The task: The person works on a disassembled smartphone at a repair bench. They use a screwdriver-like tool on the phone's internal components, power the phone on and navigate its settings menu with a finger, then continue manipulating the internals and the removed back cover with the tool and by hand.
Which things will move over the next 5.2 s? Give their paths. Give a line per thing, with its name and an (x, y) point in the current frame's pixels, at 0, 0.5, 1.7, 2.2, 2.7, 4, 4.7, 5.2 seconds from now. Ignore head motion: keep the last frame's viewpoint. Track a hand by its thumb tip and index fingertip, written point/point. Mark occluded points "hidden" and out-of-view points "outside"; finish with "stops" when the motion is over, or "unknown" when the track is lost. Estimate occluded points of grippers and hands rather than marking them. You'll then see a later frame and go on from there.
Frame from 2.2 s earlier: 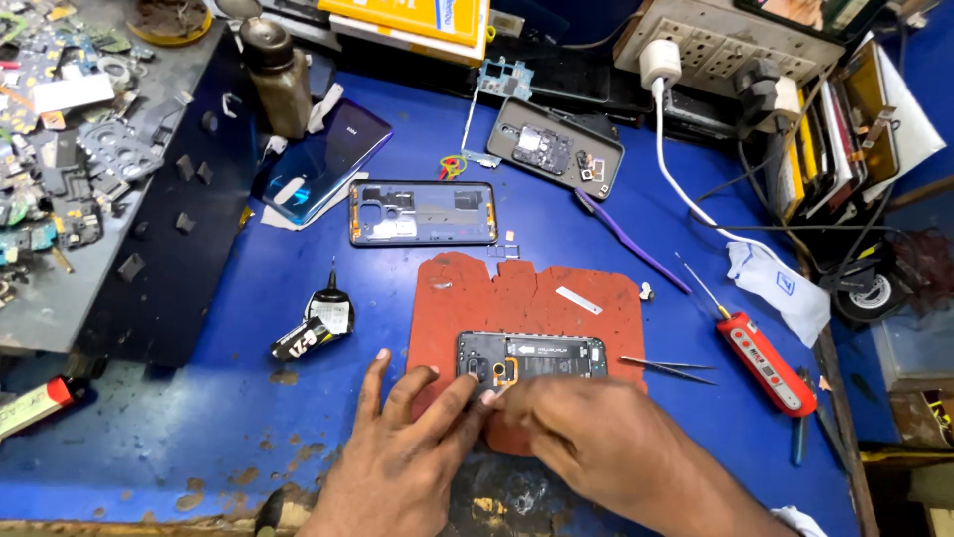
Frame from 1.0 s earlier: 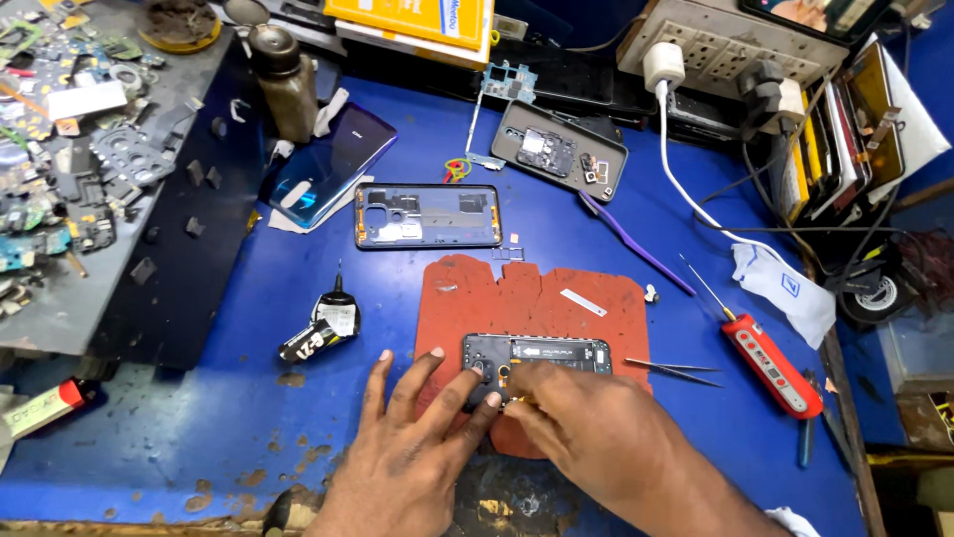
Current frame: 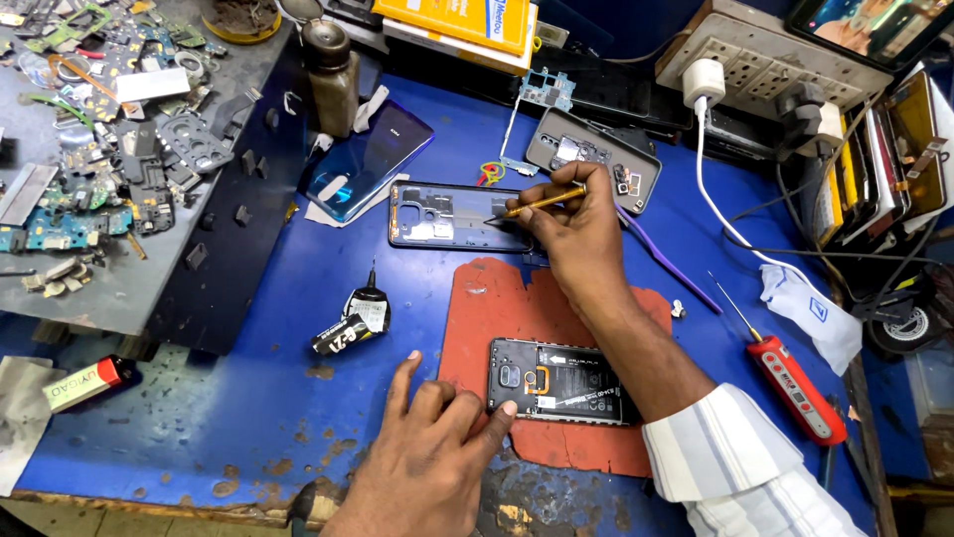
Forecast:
gold precision screwdriver: (540, 204) (534, 213) (572, 337) (533, 386) (528, 401) (541, 404) hidden hidden
left hand: (472, 462)/(504, 411) (473, 461)/(503, 412) (463, 411)/(457, 375) (462, 413)/(456, 403) (456, 418)/(444, 408) (475, 431)/(471, 413) (483, 464)/(479, 440) (487, 461)/(483, 437)
right hand: (529, 211)/(555, 177) (522, 220)/(546, 188) (559, 352)/(587, 313) (523, 404)/(548, 366) (512, 419)/(540, 385) (530, 414)/(550, 385) (497, 429)/(489, 409) (496, 422)/(497, 404)

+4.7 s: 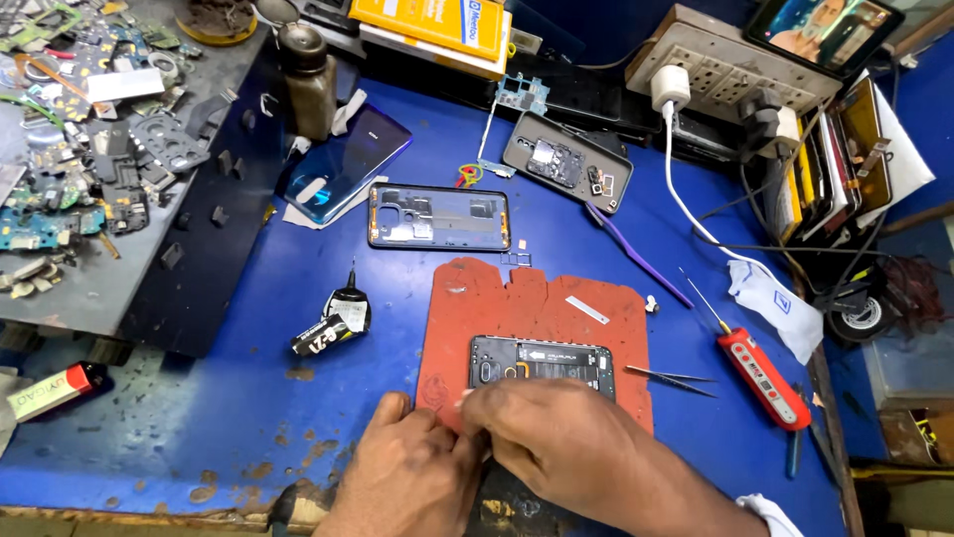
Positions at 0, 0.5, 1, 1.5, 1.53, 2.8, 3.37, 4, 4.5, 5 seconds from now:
gold precision screwdriver: hidden hidden hidden (497, 397) (502, 385) (541, 234) (585, 283) (580, 300) (539, 335) (534, 334)
left hand: (467, 465)/(463, 441) (471, 462)/(467, 438) (470, 462)/(459, 444) (473, 462)/(471, 432) (474, 462)/(474, 423) (458, 237)/(468, 213) (511, 307)/(506, 294) (512, 311)/(504, 300) (490, 247)/(488, 241) (454, 359)/(459, 358)
right hand: (481, 428)/(472, 407) (479, 421)/(480, 402) (477, 426)/(471, 407) (475, 406)/(474, 371) (486, 391)/(488, 354) (528, 242)/(554, 211) (572, 293)/(606, 262) (561, 309)/(597, 284) (530, 350)/(550, 314) (524, 349)/(541, 311)

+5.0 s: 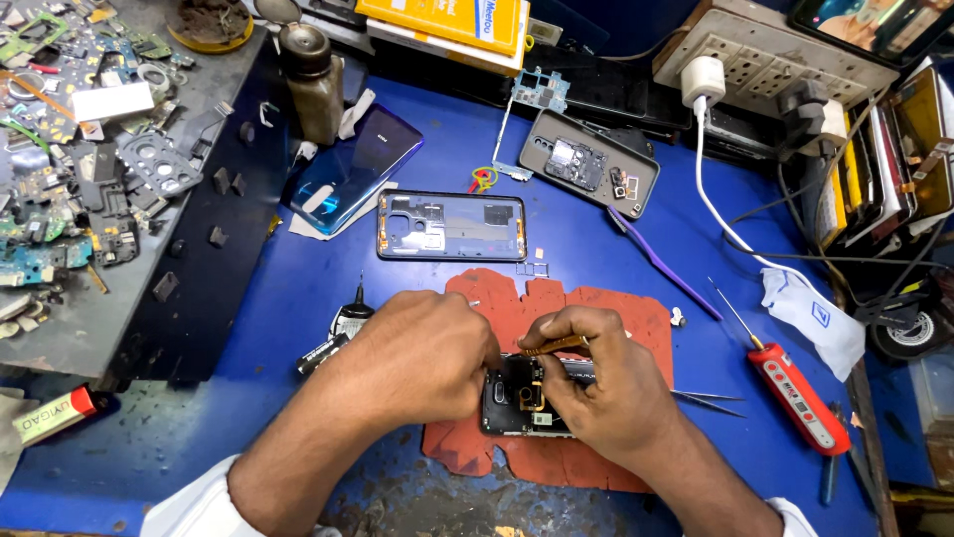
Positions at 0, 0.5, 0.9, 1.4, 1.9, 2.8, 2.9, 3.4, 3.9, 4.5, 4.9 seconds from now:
gold precision screwdriver: (550, 346) hidden hidden hidden hidden (547, 234) (555, 237) (590, 290) (594, 318) (553, 367) (540, 359)
left hand: (467, 370)/(471, 369) (455, 368)/(467, 368) (447, 374)/(467, 373) (448, 377)/(475, 370) (451, 376)/(463, 377) (457, 244)/(461, 231) (468, 257)/(471, 241) (514, 318)/(512, 300) (519, 329)/(513, 315) (495, 250)/(486, 256) (494, 243)/(486, 254)
right hand: (540, 360)/(558, 322) (515, 360)/(529, 330) (518, 361)/(516, 332) (513, 357)/(521, 332) (512, 362)/(518, 335) (532, 241)/(557, 211) (540, 244)/(568, 215) (574, 304)/(611, 271) (570, 325)/(609, 303) (542, 381)/(562, 348) (529, 375)/(546, 339)

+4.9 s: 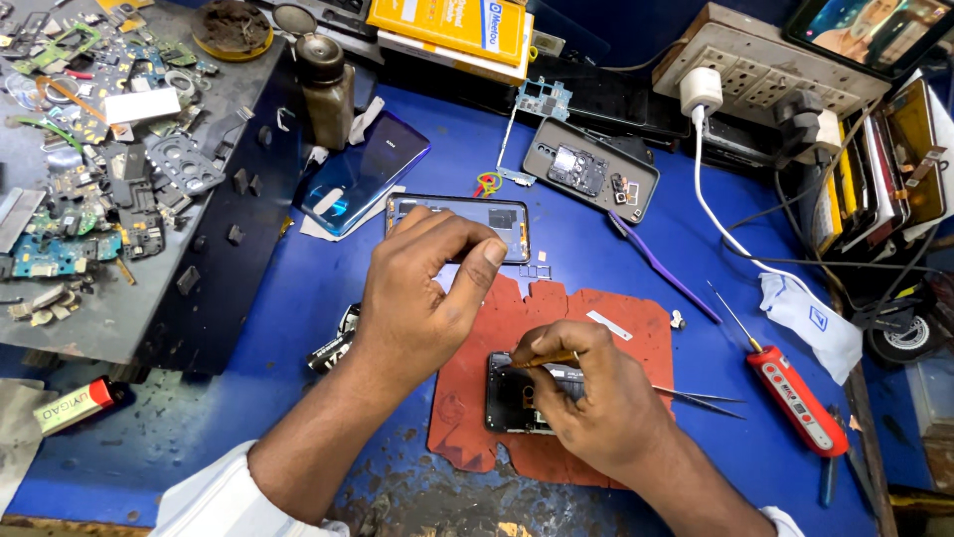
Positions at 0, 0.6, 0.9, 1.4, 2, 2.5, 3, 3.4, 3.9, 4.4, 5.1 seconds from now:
gold precision screwdriver: (543, 359) (525, 361) (516, 369) (508, 303) (498, 233) (527, 231) (612, 298) (601, 313) (604, 328) (543, 403) hidden
left hand: (499, 245)/(491, 255) (441, 206)/(448, 203) (445, 210)/(450, 204) (450, 215)/(454, 205) (429, 192)/(438, 208) (454, 222)/(457, 211) (533, 333)/(533, 307) (528, 328)/(518, 317) (544, 341)/(523, 322) (506, 251)/(497, 252) (506, 316)/(520, 258)
right hand: (532, 376)/(549, 340) (504, 372)/(512, 350) (510, 379)/(495, 351) (505, 380)/(491, 351) (492, 245)/(505, 213) (511, 241)/(534, 209) (594, 311)/(635, 276) (578, 324)/(619, 297) (579, 344)/(620, 308) (528, 416)/(546, 385) (522, 422)/(514, 399)

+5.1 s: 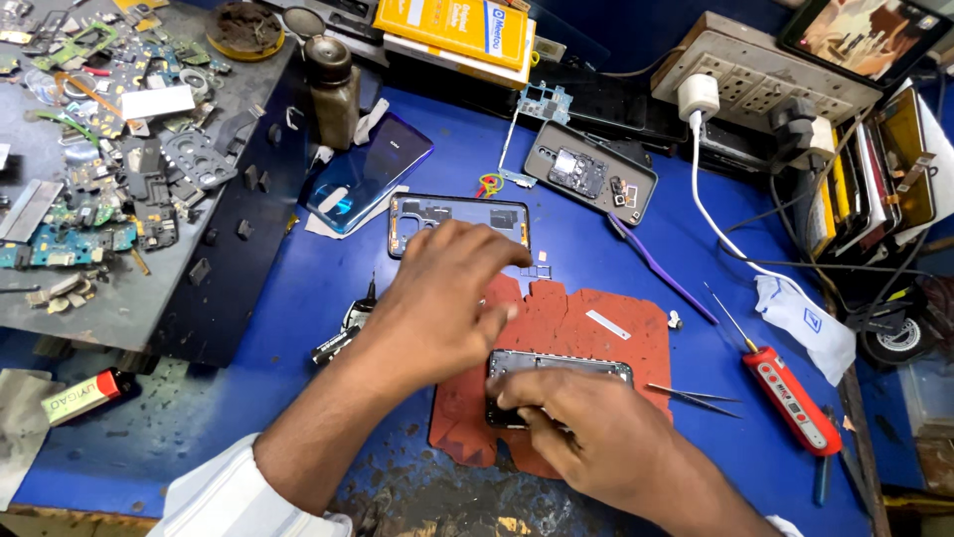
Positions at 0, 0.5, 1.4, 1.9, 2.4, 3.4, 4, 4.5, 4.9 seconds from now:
gold precision screwdriver: hidden hidden hidden (497, 397) (561, 231) (605, 285) (602, 319) (605, 340) (559, 396)
left hand: (507, 315)/(520, 258) (488, 391)/(533, 269) (477, 393)/(523, 269) (501, 379)/(528, 269) (452, 238)/(455, 216) (521, 315)/(519, 293) (526, 330)/(517, 318) (539, 360)/(528, 335) (504, 274)/(509, 269)
right hand: (521, 420)/(514, 397) (505, 426)/(502, 406) (494, 424)/(494, 407) (492, 411)/(482, 379) (547, 239)/(572, 210) (588, 299)/(624, 267) (581, 328)/(620, 306) (588, 356)/(624, 319) (550, 409)/(570, 378)

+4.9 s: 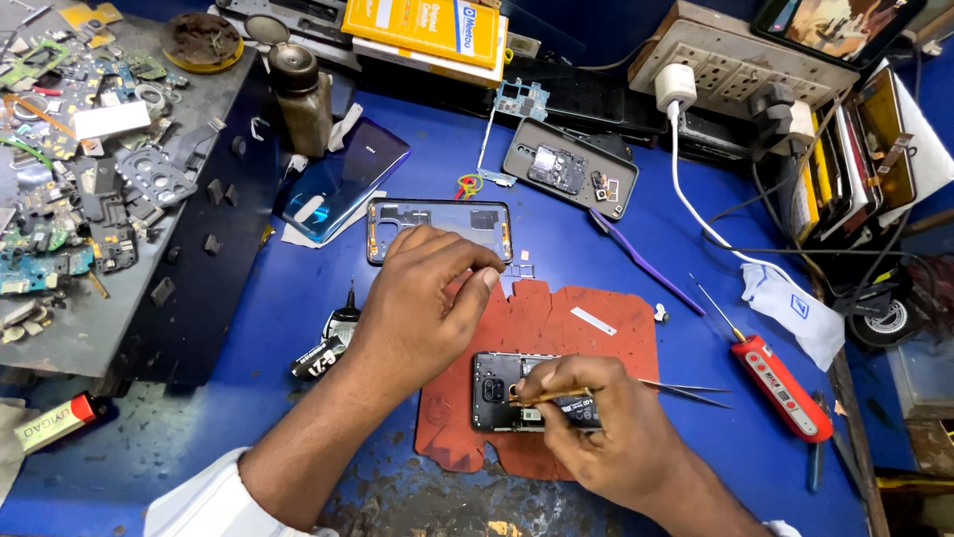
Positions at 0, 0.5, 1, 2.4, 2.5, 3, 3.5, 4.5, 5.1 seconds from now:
gold precision screwdriver: (549, 395) (533, 403) hidden (531, 233) (516, 233) (506, 235) (594, 295) (596, 323) (595, 325)
left hand: (487, 276)/(492, 271) (485, 271)/(490, 267) (454, 242)/(457, 231) (422, 208)/(411, 216) (421, 211)/(413, 216) (423, 220)/(423, 214) (480, 319)/(503, 286) (516, 335)/(501, 324) (518, 335)/(498, 325)
right hand: (541, 409)/(559, 377) (522, 415)/(533, 390) (498, 412)/(512, 397) (521, 244)/(538, 212) (509, 245)/(520, 213) (499, 247)/(510, 218) (578, 306)/(610, 275) (580, 336)/(620, 310) (576, 336)/(617, 313)

